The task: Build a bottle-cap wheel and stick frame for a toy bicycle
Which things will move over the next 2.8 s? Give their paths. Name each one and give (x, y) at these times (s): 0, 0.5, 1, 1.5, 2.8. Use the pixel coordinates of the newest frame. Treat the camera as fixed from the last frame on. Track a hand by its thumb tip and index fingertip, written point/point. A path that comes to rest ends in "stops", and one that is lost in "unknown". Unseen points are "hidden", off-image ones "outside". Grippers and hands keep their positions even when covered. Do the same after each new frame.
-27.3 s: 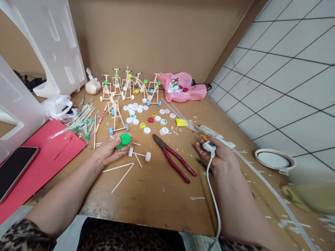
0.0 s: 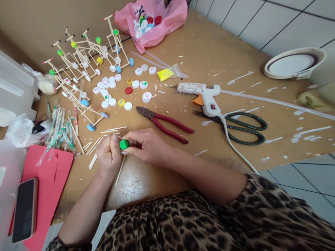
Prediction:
green bottle cap: (124, 144) (124, 144) (126, 133) (134, 127) (132, 133)
short wooden stick: hidden hidden (123, 134) (128, 130) (130, 134)
left hand: (115, 134)/(121, 145) (115, 135)/(120, 146) (119, 132)/(121, 134) (118, 142)/(123, 129) (124, 151)/(125, 137)
right hand: (122, 149)/(126, 150) (121, 149)/(125, 150) (124, 137)/(120, 135) (134, 126)/(131, 128) (136, 136)/(127, 127)

